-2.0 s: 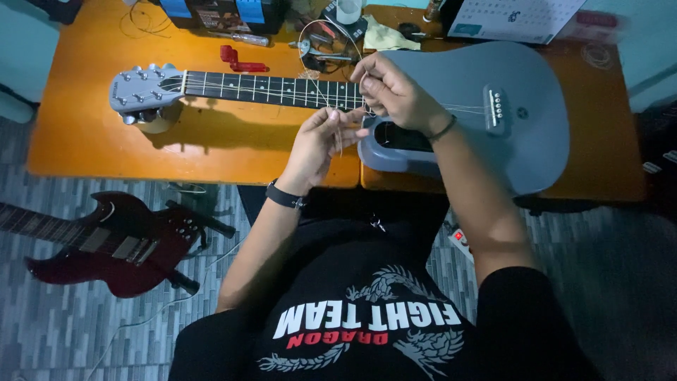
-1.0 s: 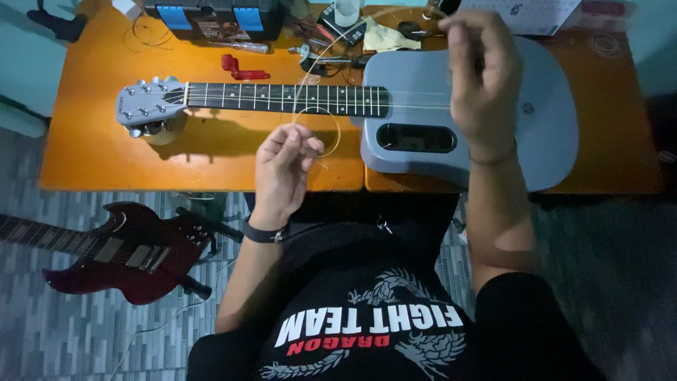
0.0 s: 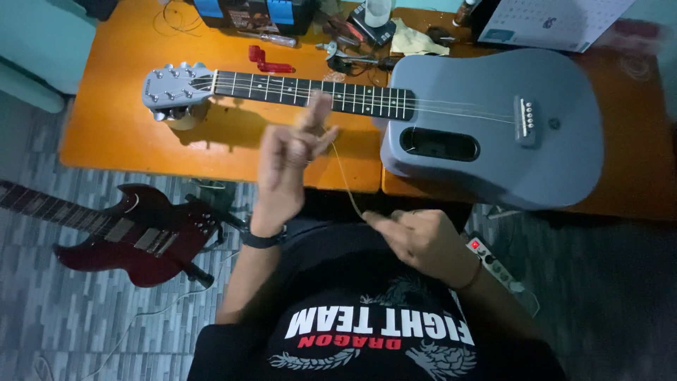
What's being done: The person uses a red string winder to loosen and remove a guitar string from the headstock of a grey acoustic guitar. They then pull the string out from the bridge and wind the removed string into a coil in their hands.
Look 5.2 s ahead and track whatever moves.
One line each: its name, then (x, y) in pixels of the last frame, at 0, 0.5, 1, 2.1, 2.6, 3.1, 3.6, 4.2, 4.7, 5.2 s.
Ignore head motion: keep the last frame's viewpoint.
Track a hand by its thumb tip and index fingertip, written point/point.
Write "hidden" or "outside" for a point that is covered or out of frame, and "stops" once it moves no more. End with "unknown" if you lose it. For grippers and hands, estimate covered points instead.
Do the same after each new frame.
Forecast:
bronze guitar string: (338, 164) (402, 191) (343, 161) (393, 189) (384, 182) (378, 174) (381, 184) (392, 174) (397, 177) (398, 181)
left hand: (302, 139)/(310, 145) (387, 206)/(399, 216) (325, 169)/(337, 172) (376, 192)/(386, 207) (364, 169)/(376, 184) (365, 159)/(378, 171) (370, 155)/(382, 164) (376, 158)/(385, 167) (382, 174)/(392, 178) (377, 172)/(379, 181)
right hand: (380, 229)/(368, 226) (438, 165)/(430, 153) (373, 178)/(370, 171) (388, 174)/(382, 173) (396, 182)/(382, 175) (389, 172)/(381, 169) (383, 179)/(384, 165) (403, 172)/(399, 170) (419, 161)/(418, 167) (433, 160)/(428, 162)

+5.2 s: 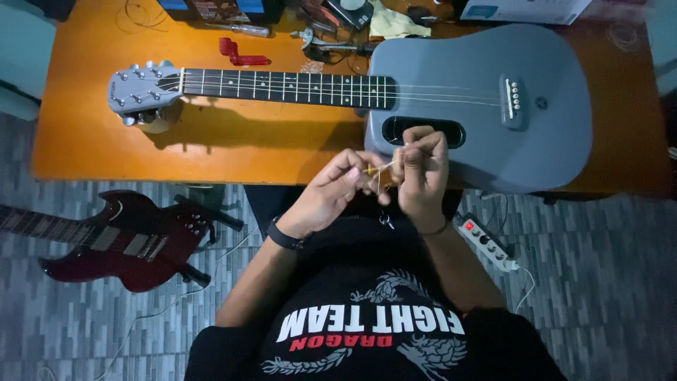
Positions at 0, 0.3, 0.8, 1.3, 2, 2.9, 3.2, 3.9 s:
bronze guitar string: (380, 175) (381, 168) (348, 160) (377, 164) (371, 173) (357, 162) (358, 162) (363, 158)
left hand: (356, 167)/(359, 176) (369, 185)/(365, 187) (341, 156)/(329, 148) (356, 163)/(365, 169) (365, 207)/(359, 207) (346, 160)/(334, 149) (344, 150)/(358, 149) (349, 146)/(356, 152)
right hand: (414, 150)/(411, 152) (419, 147)/(412, 152) (374, 170)/(378, 175) (423, 141)/(412, 146) (407, 146)/(405, 149) (386, 155)/(388, 157) (381, 155)/(381, 151) (371, 166)/(368, 150)

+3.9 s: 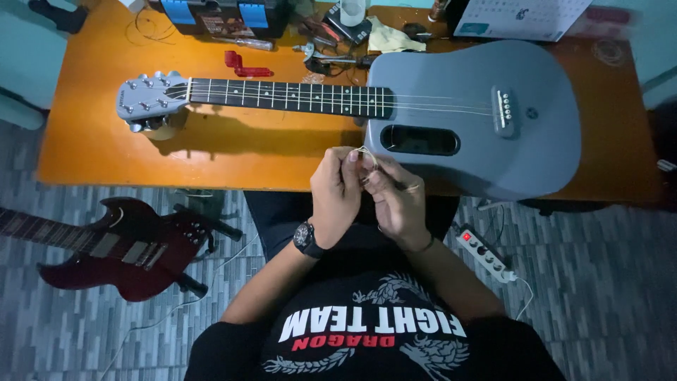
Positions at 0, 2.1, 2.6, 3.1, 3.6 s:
bronze guitar string: (364, 165) outside outside stops
left hand: (351, 153)/(357, 159) (281, 157)/(285, 154) stops
right hand: (371, 173)/(368, 158) outside outside outside outside

